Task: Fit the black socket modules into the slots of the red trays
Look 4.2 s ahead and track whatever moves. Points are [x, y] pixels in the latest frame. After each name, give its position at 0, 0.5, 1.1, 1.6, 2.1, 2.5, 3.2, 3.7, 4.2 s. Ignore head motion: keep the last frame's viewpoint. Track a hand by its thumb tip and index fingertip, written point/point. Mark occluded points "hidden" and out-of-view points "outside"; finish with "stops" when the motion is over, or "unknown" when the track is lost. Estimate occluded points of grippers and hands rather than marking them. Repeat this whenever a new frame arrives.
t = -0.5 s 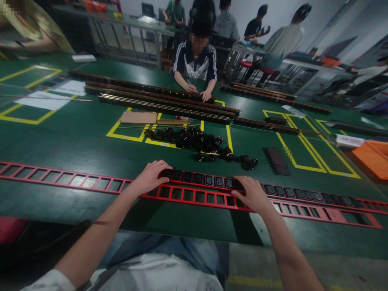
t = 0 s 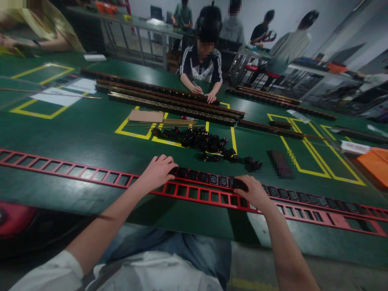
long red slotted tray with black sockets: [352, 208] [344, 205] [322, 201] [311, 199] [284, 194] [257, 188] [200, 171] [164, 164] [148, 163]
left hand: [174, 174]/[177, 167] [162, 167]/[165, 162] [187, 176]/[189, 167] [178, 175]/[179, 165] [156, 172]/[158, 159] [167, 175]/[167, 163] [111, 161]/[113, 150] [72, 154]/[77, 144] [123, 166]/[129, 153]
right hand: [236, 187]/[234, 179] [223, 182]/[223, 174] [191, 176]/[193, 167] [233, 186]/[232, 174] [216, 185]/[218, 174] [190, 179]/[194, 168] [227, 182]/[228, 173] [223, 181]/[223, 171] [206, 181]/[206, 170]

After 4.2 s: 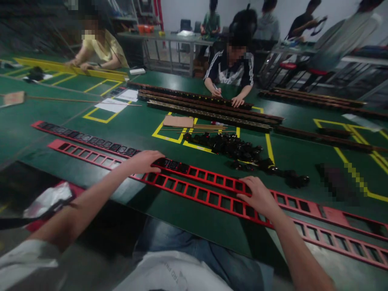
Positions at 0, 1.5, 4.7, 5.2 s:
long red slotted tray with black sockets: [182, 168] [187, 170] [191, 169] [191, 169]
left hand: [158, 168]/[163, 156] [199, 180]/[196, 169] unknown
right hand: [238, 192]/[237, 180] [234, 170]/[239, 170] unknown

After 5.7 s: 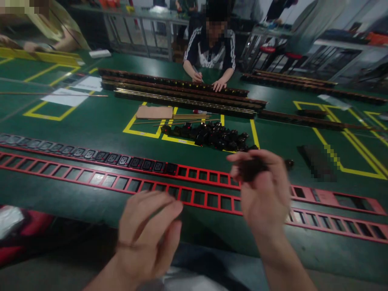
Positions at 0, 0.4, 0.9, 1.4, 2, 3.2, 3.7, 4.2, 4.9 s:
black socket module: [252, 169] [190, 164] [186, 169] [184, 170] [185, 169] [185, 171] stops
left hand: [174, 209]/[181, 197] [178, 172]/[182, 163] [176, 173]/[185, 162] [174, 173]/[187, 163] [178, 171]/[185, 163] [177, 172]/[185, 165] [179, 174]/[185, 167] [181, 174]/[186, 166] [183, 174]/[187, 166]
right hand: [240, 165]/[239, 152] [188, 170]/[186, 157] [181, 173]/[185, 165] [182, 173]/[185, 168] [186, 173]/[184, 167] [186, 174]/[184, 167] [186, 174]/[186, 169] [213, 164]/[212, 156] [236, 163]/[235, 157]

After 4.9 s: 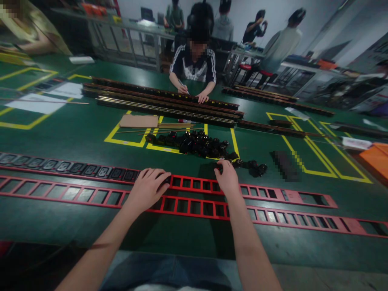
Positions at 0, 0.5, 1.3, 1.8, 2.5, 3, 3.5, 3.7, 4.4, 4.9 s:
black socket module: [219, 167] [211, 166] [185, 177] [180, 180] [191, 175] [181, 180] [176, 180] stops
right hand: [217, 169]/[216, 164] [212, 163]/[209, 161] [179, 181]/[180, 171] [174, 184]/[177, 174] [189, 175]/[189, 172] [177, 185]/[177, 174] [180, 184]/[173, 178] [175, 187]/[173, 181] [178, 184]/[179, 185] [178, 184]/[177, 182]

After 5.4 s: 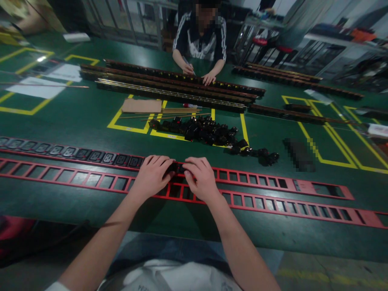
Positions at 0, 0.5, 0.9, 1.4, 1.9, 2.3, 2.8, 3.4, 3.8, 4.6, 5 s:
black socket module: hidden hidden [232, 157] [233, 158] [229, 159] [227, 160] [226, 159] [227, 159] [217, 157] [208, 165] [208, 165]
left hand: [171, 171]/[176, 163] [174, 173]/[177, 162] [178, 173]/[186, 168] [178, 175]/[188, 170] [177, 175]/[188, 170] [178, 175]/[188, 169] [174, 175]/[188, 171] [170, 175]/[187, 169] [175, 172]/[183, 164] [175, 171]/[177, 162] [175, 171]/[177, 163]
right hand: [185, 172]/[180, 169] [196, 164]/[191, 165] [230, 158]/[231, 146] [229, 159]/[231, 148] [225, 157]/[224, 149] [221, 160]/[224, 156] [222, 161]/[223, 154] [225, 163]/[222, 153] [215, 162]/[212, 152] [203, 167]/[203, 156] [203, 168]/[202, 157]

